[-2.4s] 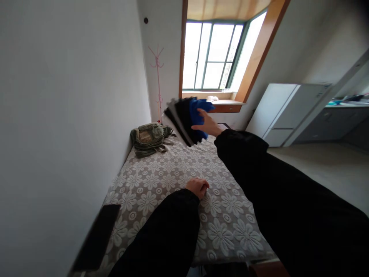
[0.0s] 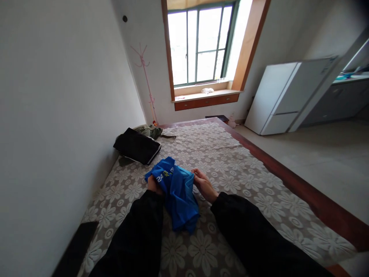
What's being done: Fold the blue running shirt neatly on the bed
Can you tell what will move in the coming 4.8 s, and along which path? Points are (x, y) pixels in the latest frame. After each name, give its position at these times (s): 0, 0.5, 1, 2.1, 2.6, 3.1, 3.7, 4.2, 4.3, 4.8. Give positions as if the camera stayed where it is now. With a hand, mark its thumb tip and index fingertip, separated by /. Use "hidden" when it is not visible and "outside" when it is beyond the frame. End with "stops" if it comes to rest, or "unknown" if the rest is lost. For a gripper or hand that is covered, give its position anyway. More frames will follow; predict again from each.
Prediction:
blue running shirt: (176, 191) (177, 189) (175, 190) (159, 233) (166, 244) (194, 211) (193, 133) (205, 239) (204, 238) (200, 233)
left hand: (165, 168)/(166, 166) (145, 169)/(140, 175) (182, 189)/(175, 191) (143, 254)/(148, 247) outside (145, 181)/(136, 187) (112, 108)/(117, 110) outside unknown
right hand: (192, 175)/(193, 176) (192, 179)/(189, 171) (186, 189)/(183, 186) (197, 225)/(196, 228) outside (255, 150)/(262, 150) outside/(331, 124) unknown

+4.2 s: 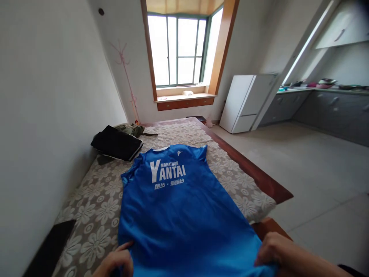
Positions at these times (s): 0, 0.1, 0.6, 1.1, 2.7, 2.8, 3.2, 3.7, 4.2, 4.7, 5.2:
blue running shirt: (179, 212) (178, 212) (177, 212) (175, 209) (190, 211) (189, 208) (187, 211) (189, 210) stops

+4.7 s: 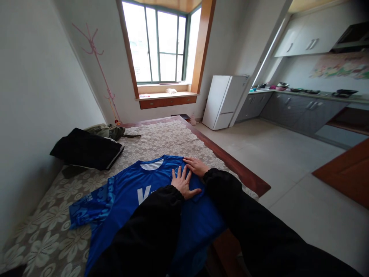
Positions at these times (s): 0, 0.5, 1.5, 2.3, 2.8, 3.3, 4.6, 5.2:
blue running shirt: (179, 217) (181, 217) (163, 222) (152, 225) (151, 225) (152, 225) (152, 225) (156, 223)
left hand: (201, 191)/(192, 171) (203, 189)/(191, 170) (84, 228)/(83, 227) (92, 213)/(85, 219) (74, 219)/(71, 225) (85, 214)/(79, 211) (103, 243)/(121, 223) (119, 182)/(121, 180)
right hand: (187, 165)/(182, 161) (189, 164)/(183, 159) (172, 173)/(166, 166) (128, 186)/(123, 189) (128, 187)/(123, 189) (126, 190)/(122, 192) (138, 181)/(131, 177) (135, 183)/(131, 178)

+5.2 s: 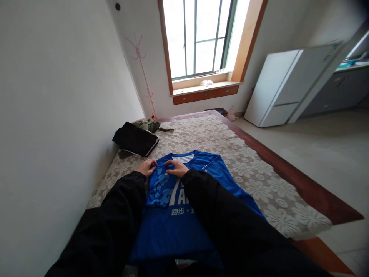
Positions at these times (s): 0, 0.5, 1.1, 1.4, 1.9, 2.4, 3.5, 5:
left hand: (155, 168)/(157, 167) (148, 166)/(151, 165) (141, 211)/(149, 200) (137, 208)/(143, 200) (136, 206)/(139, 201) (132, 205)/(132, 206) (161, 181)/(158, 171) (163, 186)/(160, 174)
right hand: (167, 171)/(165, 166) (167, 171)/(164, 166) (170, 169)/(165, 166) (171, 168)/(165, 166) (165, 173)/(164, 170) (165, 174)/(162, 169) (165, 171)/(164, 171) (212, 182)/(210, 169)

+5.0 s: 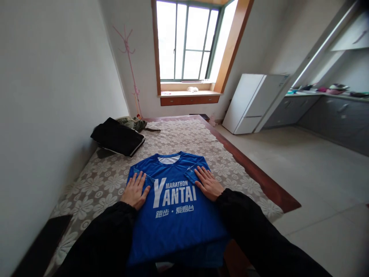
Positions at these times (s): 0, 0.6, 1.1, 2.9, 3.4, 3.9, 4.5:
blue running shirt: (175, 211) (175, 211) (175, 211) (176, 207) (173, 199) (164, 200) (168, 202)
left hand: (148, 186)/(146, 174) (147, 179)/(141, 169) (146, 179)/(138, 169) (132, 165)/(128, 163) (129, 164)/(127, 162) (123, 196)/(129, 182) (120, 196)/(125, 193)
right hand: (196, 181)/(195, 169) (195, 170)/(195, 162) (194, 170)/(196, 160) (204, 157)/(207, 158) (199, 151)/(199, 148) (147, 164)/(151, 164) (156, 171)/(158, 172)

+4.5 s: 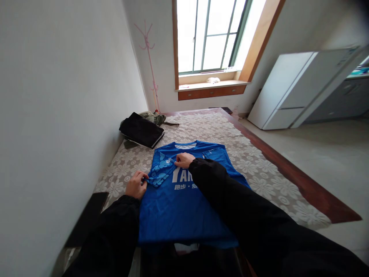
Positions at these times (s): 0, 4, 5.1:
blue running shirt: (187, 192) (197, 213) (188, 161)
left hand: (144, 182)/(148, 180) (111, 250)/(115, 235) (146, 178)/(143, 182)
right hand: (176, 163)/(177, 163) (305, 257)/(316, 276) (234, 168)/(235, 169)

